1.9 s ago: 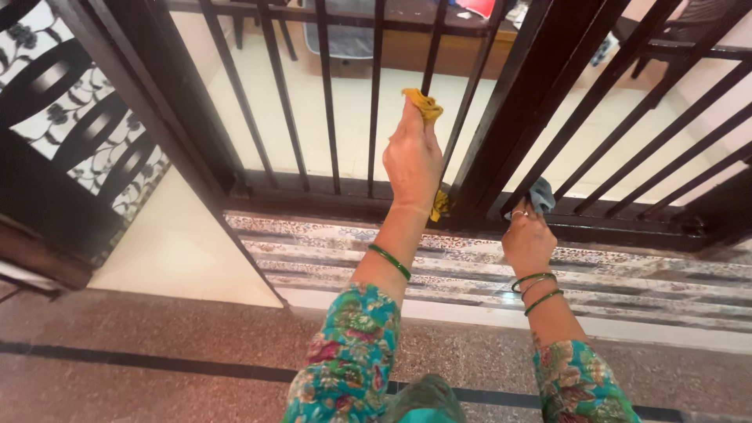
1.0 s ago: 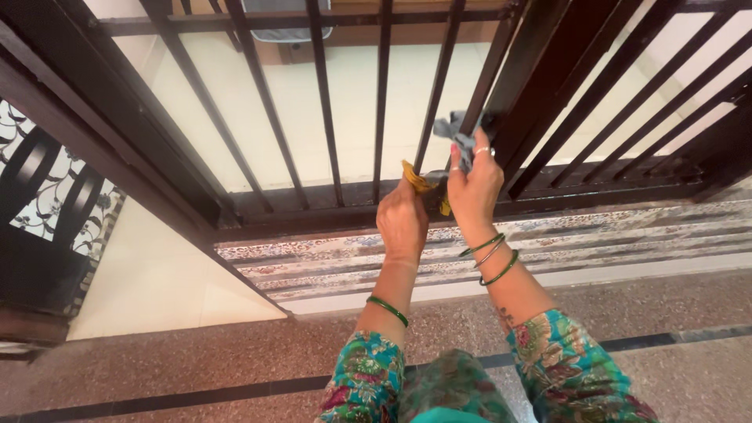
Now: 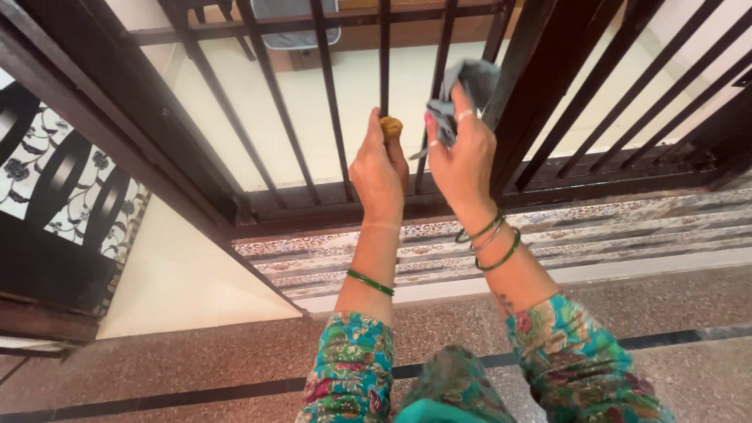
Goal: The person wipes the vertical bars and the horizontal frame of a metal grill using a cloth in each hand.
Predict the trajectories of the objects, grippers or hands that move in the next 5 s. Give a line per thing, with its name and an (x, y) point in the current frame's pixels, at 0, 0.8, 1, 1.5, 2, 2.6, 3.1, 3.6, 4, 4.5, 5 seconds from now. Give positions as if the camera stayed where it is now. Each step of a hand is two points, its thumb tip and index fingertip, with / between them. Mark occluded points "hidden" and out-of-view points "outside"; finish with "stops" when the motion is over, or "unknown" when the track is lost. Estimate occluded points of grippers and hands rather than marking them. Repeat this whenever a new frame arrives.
yellow cloth: (390, 127) (393, 186) (393, 185) (351, 119) (359, 160) (345, 184) (323, 122) (339, 181) (325, 194) (287, 119) (305, 172)
grey-blue cloth: (463, 94) (422, 181) (431, 180) (399, 98) (394, 186) (390, 187) (363, 132) (373, 192) (375, 193) (334, 133) (352, 194)
left hand: (391, 133)/(373, 108) (395, 192)/(380, 171) (390, 193)/(379, 174) (351, 126)/(323, 97) (362, 168)/(342, 145) (347, 194)/(335, 172) (324, 135)/(307, 112) (337, 189)/(327, 172) (326, 203)/(310, 178) (292, 131)/(263, 101) (310, 184)/(287, 159)
right hand: (430, 116)/(451, 83) (421, 197)/(428, 180) (419, 216)/(424, 186) (391, 150)/(380, 108) (398, 208)/(389, 196) (396, 212)/(387, 191) (372, 167)/(347, 134) (381, 216)/(356, 193) (376, 220)/(362, 196) (341, 164)/(316, 139) (356, 219)/(339, 208)

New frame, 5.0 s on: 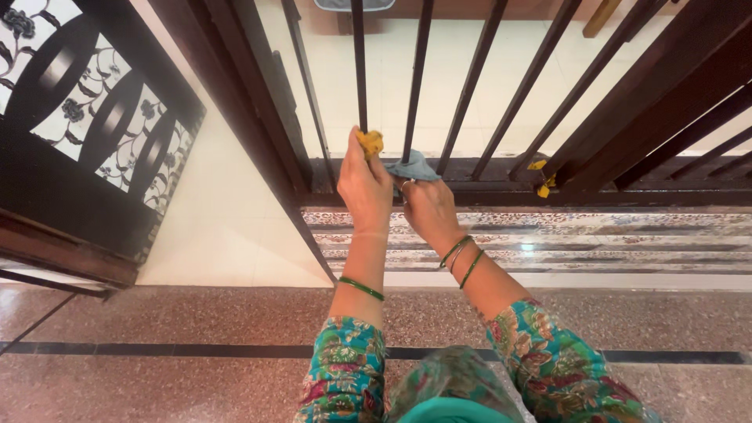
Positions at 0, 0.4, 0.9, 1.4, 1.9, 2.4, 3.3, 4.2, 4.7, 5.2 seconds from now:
yellow cloth: (370, 142) (371, 172) (326, 98) (343, 153) (348, 172) (365, 163) (384, 163) (391, 161) (383, 160) (424, 161)
grey-blue cloth: (412, 169) (412, 177) (380, 97) (387, 170) (401, 168) (399, 171) (411, 178) (420, 171) (450, 169) (446, 162)
left hand: (373, 155)/(354, 126) (368, 182)/(354, 155) (328, 110)/(306, 89) (348, 162)/(330, 139) (348, 186)/(342, 160) (361, 178)/(352, 156) (374, 179)/(375, 164) (387, 183)/(391, 177) (380, 179)/(383, 173) (416, 185)/(418, 166)
right hand: (415, 196)/(397, 183) (414, 210)/(396, 183) (390, 143)/(364, 103) (392, 197)/(373, 182) (402, 197)/(391, 178) (404, 200)/(390, 188) (421, 212)/(410, 192) (426, 195)/(416, 175) (453, 195)/(442, 172) (450, 189)/(441, 180)

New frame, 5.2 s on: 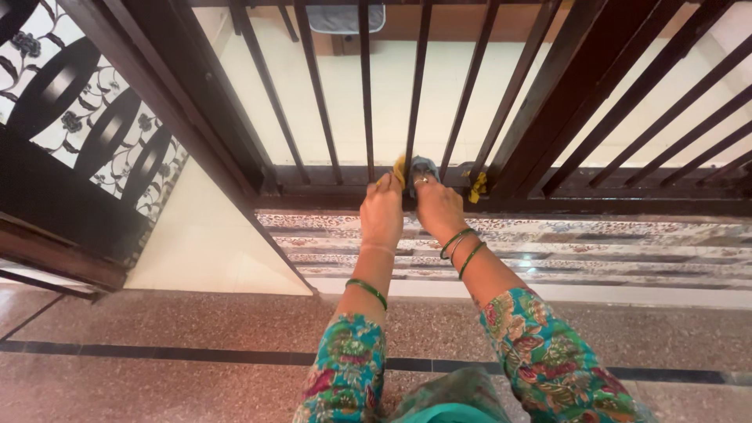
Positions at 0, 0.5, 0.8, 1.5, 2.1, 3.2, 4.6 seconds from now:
yellow cloth: (399, 170) (412, 176) (412, 174) (437, 173) (440, 176) (443, 176) (394, 107)
grey-blue cloth: (422, 172) (462, 195) (459, 172) (466, 183) (527, 89) (507, 118) (446, 173)
left hand: (392, 193)/(394, 175) (395, 185)/(393, 184) (394, 187)/(393, 179) (432, 187)/(430, 185) (437, 190)/(434, 188) (438, 190)/(435, 176) (411, 116)/(396, 123)
right hand: (426, 197)/(418, 189) (457, 225)/(449, 192) (460, 202)/(449, 174) (463, 218)/(460, 185) (509, 106)/(545, 60) (487, 126)/(509, 92) (433, 199)/(442, 173)

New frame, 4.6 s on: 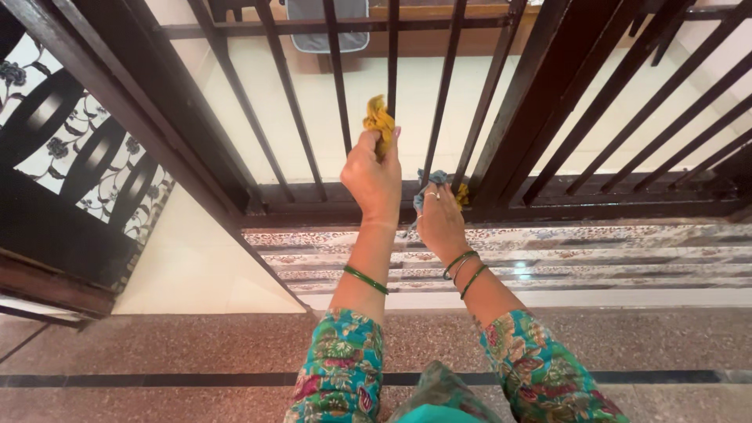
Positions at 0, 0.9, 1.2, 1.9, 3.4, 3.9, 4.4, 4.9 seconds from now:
yellow cloth: (378, 122) (385, 188) (358, 156) (375, 126) (327, 128) (338, 183) (342, 194) (293, 137)
grey-blue cloth: (432, 184) (441, 189) (437, 150) (415, 164) (420, 194) (415, 203) (387, 130) (385, 186)
left hand: (395, 130)/(381, 137) (387, 203)/(385, 200) (368, 161)/(355, 156) (393, 132)/(371, 132) (349, 128)/(340, 145) (356, 184)/(347, 196) (354, 200)/(349, 203) (312, 142)/(306, 147)
right hand: (421, 209)/(429, 184) (436, 220)/(433, 188) (423, 173)/(428, 141) (416, 180)/(424, 162) (417, 217)/(425, 185) (417, 229)/(413, 200) (399, 159)/(380, 124) (394, 213)/(379, 189)

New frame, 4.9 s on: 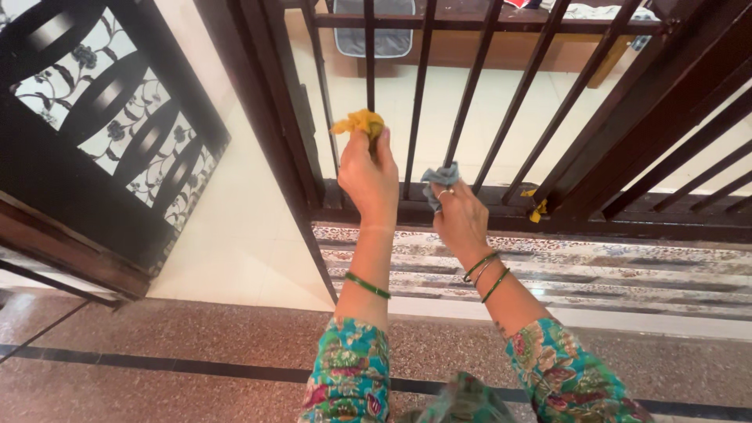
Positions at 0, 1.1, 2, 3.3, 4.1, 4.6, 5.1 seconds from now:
yellow cloth: (362, 125) (363, 190) (347, 179) (361, 186) (421, 186) (416, 187) (438, 146)
grey-blue cloth: (439, 181) (419, 136) (401, 187) (488, 190) (505, 209) (516, 161) (495, 188)
left hand: (381, 131)/(372, 136) (374, 195)/(367, 195) (356, 183)/(350, 180) (361, 196)/(350, 175) (419, 198)/(421, 191) (415, 202)/(416, 190) (439, 151)/(429, 138)
right hand: (446, 209)/(433, 184) (429, 164)/(413, 135) (400, 213)/(392, 198) (493, 218)/(485, 197) (512, 234)/(504, 212) (518, 190)/(512, 164) (505, 215)/(496, 194)

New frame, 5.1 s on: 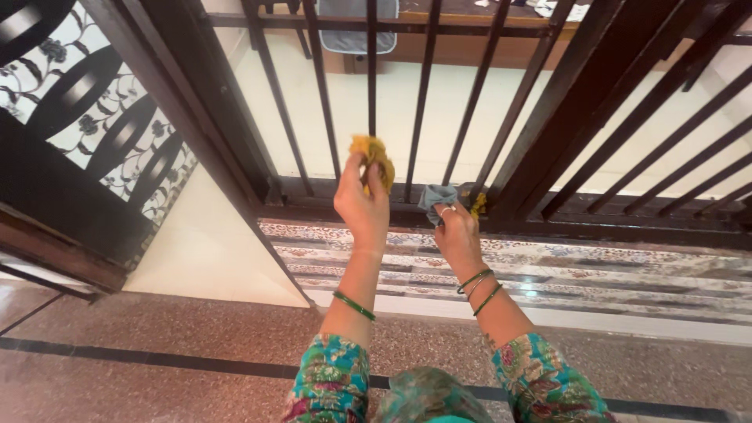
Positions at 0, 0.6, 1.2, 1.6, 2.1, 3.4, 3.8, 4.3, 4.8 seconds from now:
yellow cloth: (372, 159) (383, 151) (391, 189) (408, 182) (429, 164) (394, 127) (394, 167) (388, 202) (334, 182)
grey-blue cloth: (436, 200) (518, 137) (490, 206) (494, 145) (460, 162) (447, 135) (436, 186) (441, 185) (417, 190)
left hand: (373, 164)/(364, 152) (384, 157)/(374, 149) (388, 196)/(382, 180) (415, 187)/(410, 183) (428, 174)/(426, 166) (396, 141)/(387, 129) (396, 180)/(391, 178) (383, 213)/(382, 198) (344, 187)/(312, 158)
right hand: (445, 226)/(437, 205) (497, 153)/(521, 129) (476, 217)/(488, 211) (472, 157)/(487, 150) (458, 180)/(477, 160) (432, 156)/(443, 131) (434, 207)/(437, 189) (434, 226)/(434, 205) (416, 204)/(420, 181)

